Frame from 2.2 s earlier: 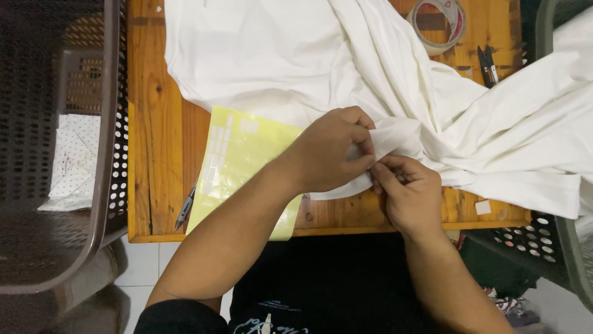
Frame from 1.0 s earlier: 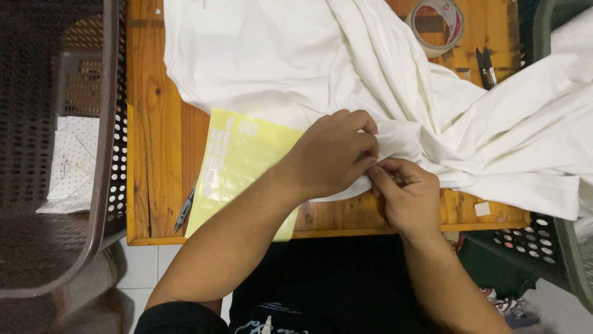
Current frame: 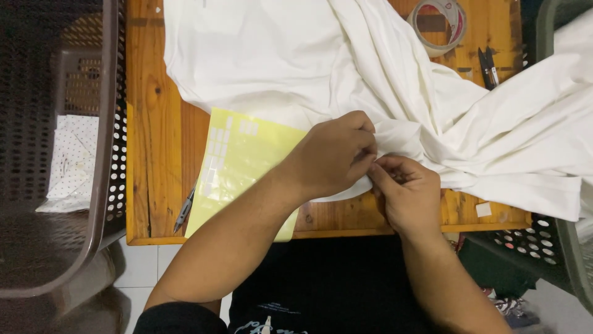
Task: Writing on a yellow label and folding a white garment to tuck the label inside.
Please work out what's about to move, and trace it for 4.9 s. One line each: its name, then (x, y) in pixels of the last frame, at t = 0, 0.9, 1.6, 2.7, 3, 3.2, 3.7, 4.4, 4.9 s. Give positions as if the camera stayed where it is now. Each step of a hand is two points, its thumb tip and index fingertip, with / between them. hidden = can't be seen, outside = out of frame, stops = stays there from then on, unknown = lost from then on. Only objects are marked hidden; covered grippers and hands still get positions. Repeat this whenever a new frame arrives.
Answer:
white garment: (398, 109) (399, 109) (399, 107) (400, 107) (401, 107) (401, 108) (398, 111) (384, 100) (382, 99)
left hand: (374, 156)/(369, 154) (375, 159)/(377, 150) (370, 152)/(379, 152) (373, 155)/(381, 156) (371, 154)/(380, 152) (370, 154)/(380, 152) (375, 155)/(383, 151) (390, 151)/(395, 148) (416, 137)/(429, 134)
right hand: (370, 162)/(374, 162) (370, 168)/(376, 167) (374, 159)/(371, 175) (386, 162)/(382, 183) (398, 160)/(379, 182) (394, 163)/(381, 182) (377, 165)/(374, 174) (387, 170)/(381, 160) (307, 234)/(306, 202)

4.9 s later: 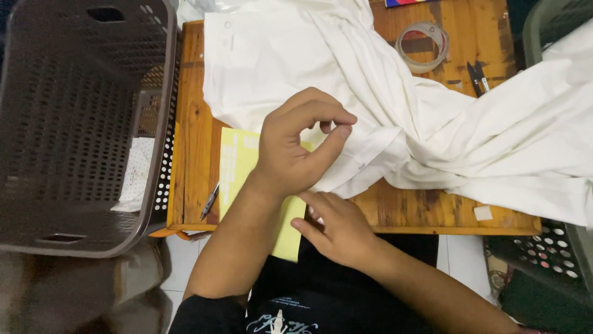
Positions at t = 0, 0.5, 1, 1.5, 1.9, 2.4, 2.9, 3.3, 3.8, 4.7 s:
white garment: (387, 113) (387, 113) (387, 113) (387, 113) (387, 113) (387, 113) (387, 113) (385, 111) (387, 108) (362, 134)
yellow label sheet: (252, 186) (252, 186) (232, 198) (246, 199) (251, 194) (243, 192) (213, 194) stops
ballpoint pen: (210, 201) (210, 201) (210, 200) (209, 199) (208, 199) (178, 168) (211, 181) (207, 206) stops
left hand: (350, 124)/(353, 120) (170, 127)/(169, 123) (174, 140)/(172, 129) (193, 184)/(199, 173) (214, 207)/(214, 184) (188, 197)/(183, 187) (221, 196)/(207, 183) (366, 205)/(361, 197) (341, 172)/(345, 165) (183, 197)/(200, 195)
right hand: (297, 218)/(297, 192) (270, 215)/(262, 200) (247, 236)/(253, 218) (256, 218)/(268, 198) (260, 213)/(260, 185) (255, 211)/(244, 189) (320, 205)/(308, 194) (440, 192)/(431, 173) (470, 171)/(458, 165) (447, 212)/(449, 209)

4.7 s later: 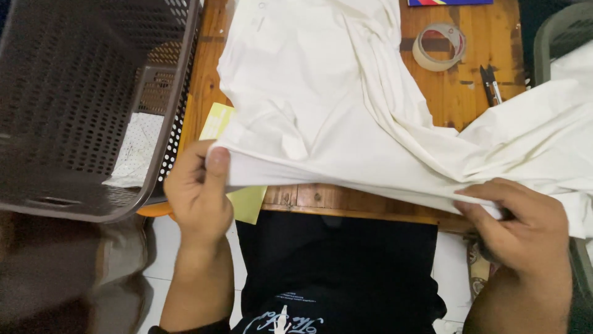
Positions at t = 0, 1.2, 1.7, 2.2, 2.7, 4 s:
white garment: (380, 125) (406, 140) (390, 126) (380, 129) (373, 137) (368, 142)
left hand: (219, 154)/(231, 158) (442, 205)/(448, 186) (363, 100)/(364, 105) (280, 98)/(283, 106) (355, 228)/(348, 212) (329, 211)/(330, 200)
right hand: (464, 200)/(466, 197) (464, 201)/(450, 210) (444, 213)/(444, 209) (445, 216)/(433, 234) (378, 233)/(383, 242) (332, 228)/(339, 211)

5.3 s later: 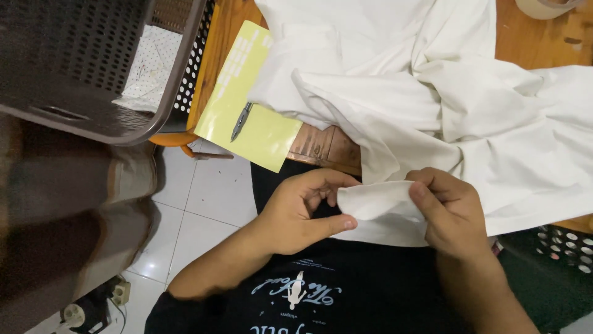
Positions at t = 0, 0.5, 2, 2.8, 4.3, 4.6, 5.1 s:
left hand: (356, 225)/(357, 181) (341, 191)/(349, 164) (337, 192)/(345, 177) (338, 206)/(351, 160) (289, 157)/(287, 170) (299, 170)/(292, 182) (281, 193)/(289, 199)
right hand: (419, 182)/(406, 198) (441, 163)/(433, 166) (413, 179)/(412, 167) (423, 161)/(432, 139) (422, 177)/(425, 186) (459, 175)/(450, 195) (455, 176)/(443, 194)

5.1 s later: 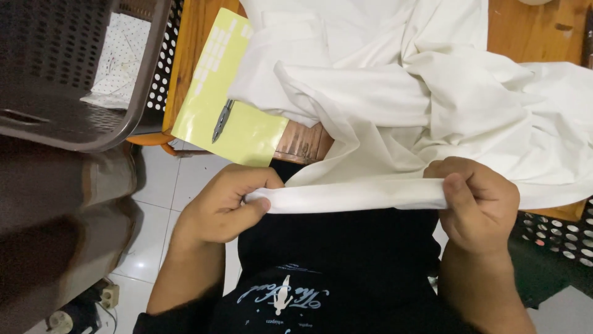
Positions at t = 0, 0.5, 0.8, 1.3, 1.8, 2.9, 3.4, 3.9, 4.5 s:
white garment: (412, 93) (410, 98) (416, 98) (417, 99) (411, 102) (413, 105) (401, 103) stops
left hand: (268, 199)/(277, 206) (316, 229)/(321, 189) (366, 217)/(366, 212) (284, 171)/(283, 183) (374, 223)/(369, 191) (349, 187)/(358, 187) (326, 178)/(322, 181) (323, 177)/(324, 182) (351, 190)/(363, 161)
right hand: (451, 177)/(438, 194) (405, 202)/(407, 214) (364, 214)/(371, 210) (402, 187)/(392, 175) (378, 208)/(376, 201) (389, 201)/(389, 196) (432, 198)/(421, 206) (446, 192)/(433, 198) (440, 197)/(426, 199)

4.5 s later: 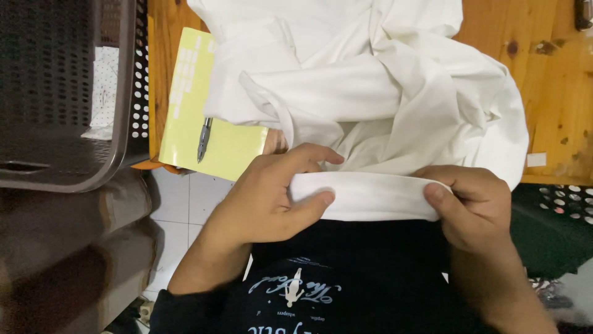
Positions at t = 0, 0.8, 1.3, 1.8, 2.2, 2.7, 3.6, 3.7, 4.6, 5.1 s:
white garment: (371, 97) (371, 99) (361, 101) (359, 101) (356, 97) (351, 96) (348, 97) (347, 96) (354, 102) (349, 100)
left hand: (329, 194)/(338, 163) (353, 183)/(350, 184) (283, 144)/(277, 153) (296, 171)/(290, 164) (397, 217)/(412, 189) (353, 188)/(347, 192) (396, 221)/(393, 164) (410, 218)/(416, 167) (399, 205)/(395, 211) (355, 170)/(361, 169)
right hand: (430, 185)/(417, 188) (411, 189)/(395, 170) (459, 169)/(456, 164) (453, 182)/(446, 181) (400, 216)/(398, 204) (426, 206)/(426, 198) (444, 190)/(424, 172) (431, 196)/(415, 174) (414, 216)/(416, 182) (362, 255)/(393, 197)

